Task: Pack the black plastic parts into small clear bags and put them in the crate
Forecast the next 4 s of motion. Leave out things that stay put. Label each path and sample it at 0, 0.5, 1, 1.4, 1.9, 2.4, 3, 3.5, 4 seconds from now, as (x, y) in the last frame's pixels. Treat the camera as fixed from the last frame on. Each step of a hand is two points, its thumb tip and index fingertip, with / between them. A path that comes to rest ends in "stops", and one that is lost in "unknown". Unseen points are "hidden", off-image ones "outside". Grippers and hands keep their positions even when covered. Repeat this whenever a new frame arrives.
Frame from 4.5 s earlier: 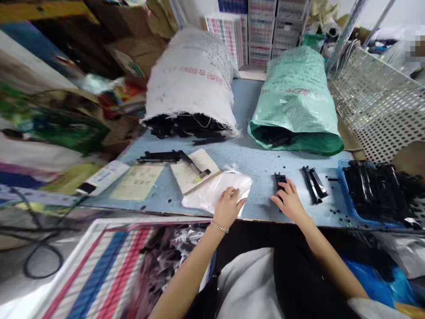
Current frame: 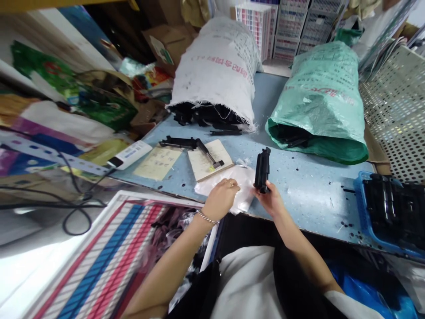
black plastic parts: (262, 170) (251, 197) (255, 194) (251, 192) hidden hidden hidden hidden hidden
black plastic parts: hidden hidden hidden hidden hidden (296, 151) (295, 206) (293, 186) (300, 202)
left hand: (234, 189)/(242, 191) (230, 195)/(240, 177) (232, 201)/(243, 186) (249, 218)/(263, 197) unknown
right hand: (266, 181)/(263, 182) (261, 202)/(247, 211) (266, 198)/(254, 202) (253, 206)/(253, 201) (277, 172)/(272, 165) (292, 157)/(299, 157) (293, 192)/(297, 189) (284, 213)/(284, 210) (298, 145)/(303, 137)

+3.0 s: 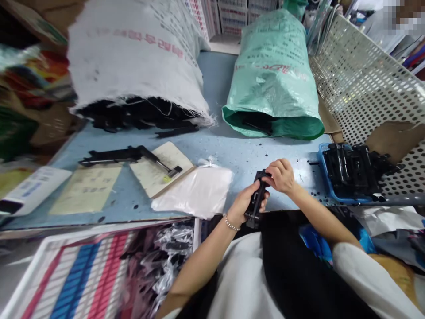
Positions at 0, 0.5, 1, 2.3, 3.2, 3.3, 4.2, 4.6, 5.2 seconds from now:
black plastic parts: (256, 198) (252, 179) (270, 188) (275, 177) stops
black plastic parts: hidden hidden hidden (248, 172) (268, 185) stops
black plastic parts: hidden hidden hidden hidden (253, 167) (252, 171) (254, 189) (256, 192) hidden
black plastic parts: hidden hidden hidden hidden hidden hidden hidden (276, 142) (255, 171)
left hand: (260, 180)/(268, 188) (248, 165)/(255, 169) (265, 180)/(264, 174) (246, 165)/(248, 164) (255, 154)/(255, 151) (256, 159)/(253, 153) (252, 177)/(248, 167) (263, 159)/(255, 149) (250, 161)/(262, 162)
right hand: (261, 181)/(266, 176) (255, 204)/(258, 199) (263, 129)/(266, 120) (248, 149)/(251, 152) (257, 156)/(259, 155) (252, 153)/(258, 157) (298, 120)/(297, 114) (277, 157)/(278, 144) (261, 151)/(260, 152)

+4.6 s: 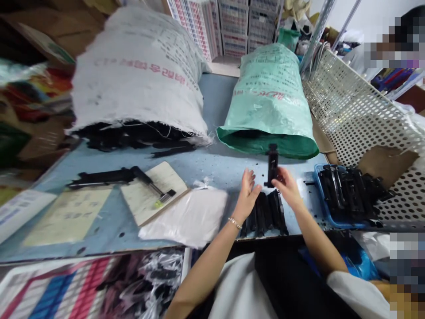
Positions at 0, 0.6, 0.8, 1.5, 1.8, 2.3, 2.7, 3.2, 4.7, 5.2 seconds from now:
black plastic parts: (272, 166) (251, 200) (250, 198) (243, 194) (243, 195) (254, 202) (254, 203) (257, 208) (250, 205) (247, 208)
left hand: (258, 185)/(252, 172) (245, 192)/(258, 189) (252, 197)/(255, 195) (243, 187)/(235, 174) (252, 199)/(234, 176) (259, 212)/(249, 185) (256, 215)/(251, 187) (256, 221)/(254, 190) (255, 217)/(248, 190) (251, 213)/(243, 189)
right hand: (273, 180)/(274, 167) (257, 179)/(256, 178) (259, 180)/(261, 181) (249, 220)/(252, 217) (256, 197)/(257, 208) (261, 186)/(271, 201) (259, 206)/(271, 204) (267, 198)/(276, 214) (258, 203)/(266, 205) (251, 203)/(262, 204)

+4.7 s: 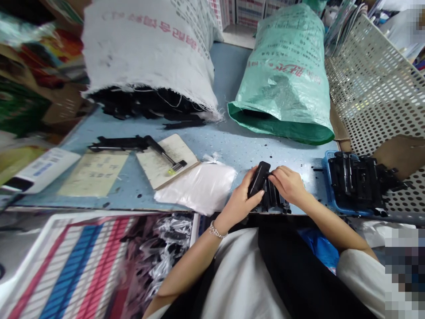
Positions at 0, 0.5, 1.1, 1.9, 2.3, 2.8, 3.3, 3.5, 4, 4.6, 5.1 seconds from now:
black plastic parts: (284, 202) (284, 202) (284, 202) (284, 202) (290, 183) (303, 175) stops
black plastic parts: (274, 197) (274, 197) (274, 197) (274, 197) (278, 185) (289, 178) stops
black plastic parts: (259, 180) (256, 183) (254, 183) (246, 179) (256, 188) (257, 189) hidden hidden hidden (258, 185) (258, 185)
black plastic parts: hidden hidden hidden hidden hidden hidden (244, 168) (250, 178) (247, 181) (247, 185) (262, 178)
left hand: (263, 192)/(258, 166) (259, 188)/(252, 166) (259, 185)/(250, 164) (246, 175)/(243, 164) (257, 185)/(255, 171) (255, 186)/(254, 172) (248, 158)/(247, 154) (251, 168)/(252, 163) (240, 163)/(247, 172) unknown
right hand: (268, 177)/(274, 182) (260, 178)/(270, 181) (263, 168)/(266, 179) (257, 199)/(258, 202) (277, 174)/(274, 168) (262, 118)/(262, 115) (255, 173)/(256, 168) (257, 166)/(258, 162) (250, 208)/(257, 205) (261, 200)/(264, 179) (262, 198)/(260, 193)

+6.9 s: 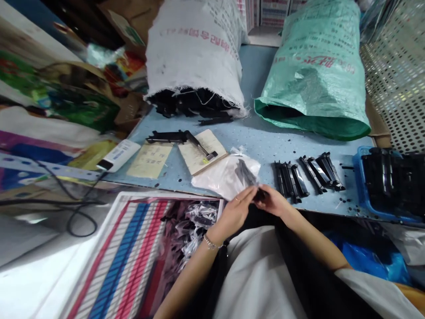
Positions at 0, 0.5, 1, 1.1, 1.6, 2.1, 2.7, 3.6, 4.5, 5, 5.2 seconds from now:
black plastic parts: (297, 180) (294, 181) (298, 178) (289, 174) (260, 165) (262, 194) (256, 188) hidden hidden hidden hidden
black plastic parts: (283, 180) (283, 180) (283, 180) (283, 180) (283, 180) (283, 180) (283, 180) (277, 177) (263, 168) (256, 169) (258, 171)
black plastic parts: (250, 181) (196, 233) hidden hidden hidden hidden hidden hidden hidden hidden hidden
small clear bag: (245, 175) (190, 227) hidden hidden hidden hidden hidden hidden hidden hidden hidden
left hand: (242, 202)/(253, 185) (208, 233)/(208, 228) (231, 208)/(231, 211) (238, 197)/(238, 195) (238, 177)/(238, 178) (234, 180)/(241, 169) (244, 198)/(256, 180) (232, 192)/(229, 192) (234, 178)/(234, 182) (231, 180)/(235, 179) (235, 181)/(244, 176)
right hand: (256, 188)/(252, 194) (286, 197)/(289, 178) (301, 195)/(301, 183) (294, 194)/(292, 182) (267, 179)/(259, 177) (276, 197)/(264, 201) (264, 191)/(256, 196) (281, 189)/(281, 183) (270, 180)/(268, 178) (261, 181)/(259, 180) (264, 183)/(262, 182)

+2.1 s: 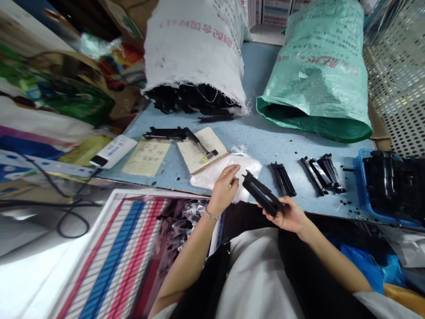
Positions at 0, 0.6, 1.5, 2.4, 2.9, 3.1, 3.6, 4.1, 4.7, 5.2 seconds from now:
black plastic parts: (316, 175) (316, 175) (316, 175) (316, 175) (316, 175) (316, 175) (316, 175) (316, 175) (312, 171) (293, 173)
black plastic parts: (263, 195) (257, 188) hidden hidden hidden hidden hidden hidden hidden hidden
black plastic parts: (283, 180) (283, 180) (279, 177) (265, 168) (258, 169) (259, 171) (267, 172) (259, 187) (187, 214) hidden
small clear bag: hidden hidden hidden (240, 178) (239, 180) (243, 179) (246, 177) (250, 175) (189, 217) hidden
left hand: (235, 180)/(242, 169) (245, 198)/(258, 180) (232, 192)/(229, 192) (235, 178)/(235, 182) (232, 180)/(236, 179) (235, 181)/(245, 176) (234, 177)/(243, 167) (242, 194)/(255, 174) (191, 216)/(194, 212) (247, 187)/(243, 186)
right hand: (278, 198)/(265, 202) (265, 192)/(256, 197) (282, 189)/(282, 184) (272, 181)/(269, 178) (263, 181)/(260, 181) (266, 184)/(263, 182) (275, 188)/(271, 184) (265, 189)/(259, 195) (307, 173)/(311, 159) (296, 184)/(301, 177)

